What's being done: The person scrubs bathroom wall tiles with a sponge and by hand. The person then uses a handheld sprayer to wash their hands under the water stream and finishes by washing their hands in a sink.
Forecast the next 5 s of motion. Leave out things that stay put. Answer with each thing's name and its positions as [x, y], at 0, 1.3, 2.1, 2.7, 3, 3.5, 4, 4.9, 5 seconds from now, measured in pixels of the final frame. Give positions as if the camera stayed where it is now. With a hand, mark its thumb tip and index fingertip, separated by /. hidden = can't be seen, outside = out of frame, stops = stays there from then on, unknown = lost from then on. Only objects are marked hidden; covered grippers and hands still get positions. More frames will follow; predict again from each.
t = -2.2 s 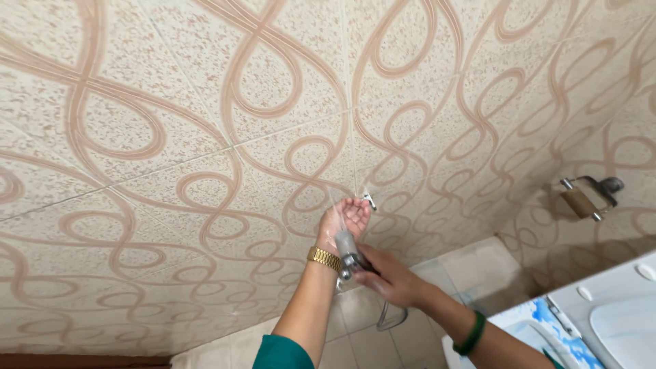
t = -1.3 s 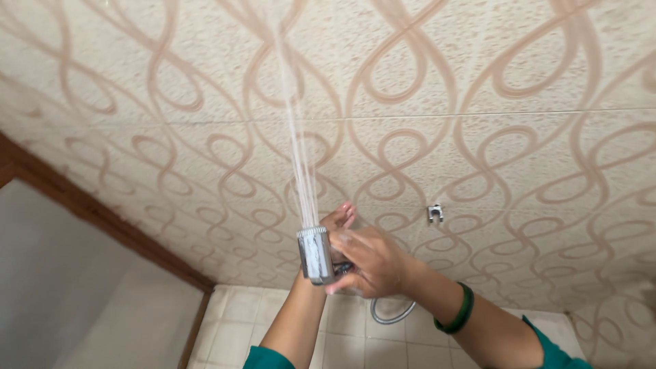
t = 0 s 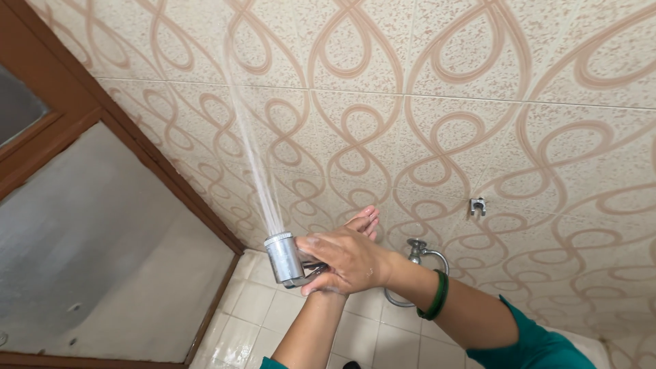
chrome handheld sprayer: [291, 264] [312, 243] [334, 226] [337, 228] [332, 231] [405, 225] [394, 280] [365, 265] [365, 261]
left hand: [351, 225]/[367, 213] [343, 242]/[361, 234] [361, 257]/[366, 246] [356, 246]/[366, 246] [356, 250]/[370, 249] [405, 240]/[407, 239] [351, 204]/[355, 201] [321, 207]/[328, 207] [318, 208]/[325, 209]
right hand: [309, 299]/[298, 243] [318, 263]/[309, 231] [338, 232]/[326, 232] [344, 234]/[328, 234] [341, 238]/[326, 239] [414, 234]/[396, 237] [404, 290]/[401, 298] [374, 276]/[372, 282] [373, 272]/[371, 277]

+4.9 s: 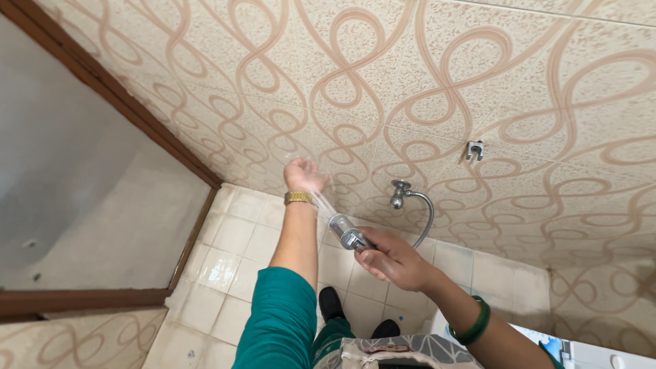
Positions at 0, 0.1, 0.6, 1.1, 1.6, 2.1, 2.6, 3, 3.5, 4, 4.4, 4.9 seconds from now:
chrome handheld sprayer: [351, 237] [351, 232] [334, 176] [336, 150] [327, 142] [351, 154] [346, 128] [382, 129] [476, 160] [504, 135] [595, 121] outside
left hand: [299, 159]/[307, 159] [296, 159]/[304, 160] [303, 150]/[309, 144] [338, 157]/[347, 166] [333, 151]/[340, 145] [351, 167]/[353, 151] [350, 140]/[354, 137] [384, 148]/[389, 128] [463, 182]/[478, 162] [492, 160]/[509, 149] [583, 144]/[595, 140] outside
right hand: [361, 251]/[357, 254] [360, 247]/[357, 250] [343, 188]/[338, 193] [336, 176]/[336, 149] [350, 114]/[337, 119] [333, 76]/[319, 79] [352, 91]/[342, 84] [402, 92]/[392, 82] [490, 106]/[479, 101] [544, 91]/[529, 76] [633, 106]/[600, 78] [572, 206]/[534, 170]

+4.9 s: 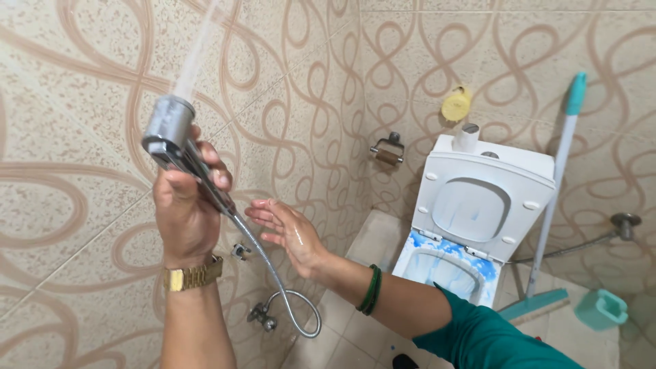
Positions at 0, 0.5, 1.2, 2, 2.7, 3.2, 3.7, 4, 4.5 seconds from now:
chrome handheld sprayer: [179, 152] [264, 187] [258, 275] [293, 285] [272, 262] [255, 236] [239, 211] [234, 213] [231, 204]
left hand: [170, 178]/[195, 132] [254, 198]/[271, 177] [256, 284]/[261, 278] [299, 305]/[300, 299] [243, 267]/[245, 267] [278, 248]/[282, 240] [247, 317]/[241, 310] [249, 367]/[243, 361] outside
right hand: [274, 198]/[252, 203] [285, 216]/[267, 221] [288, 250]/[281, 255] [293, 300]/[295, 307] [272, 292]/[284, 280] [273, 273]/[266, 263] [244, 227]/[242, 218] [240, 225]/[234, 212] [245, 218]/[243, 203]

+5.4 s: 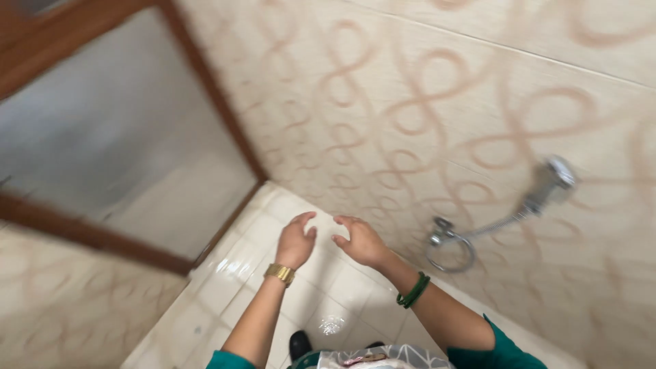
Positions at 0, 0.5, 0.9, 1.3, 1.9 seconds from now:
left hand: [310, 228]/[309, 214] [129, 355]/[113, 335] outside outside outside
right hand: [336, 237]/[338, 218] [135, 359]/[110, 340] outside outside outside

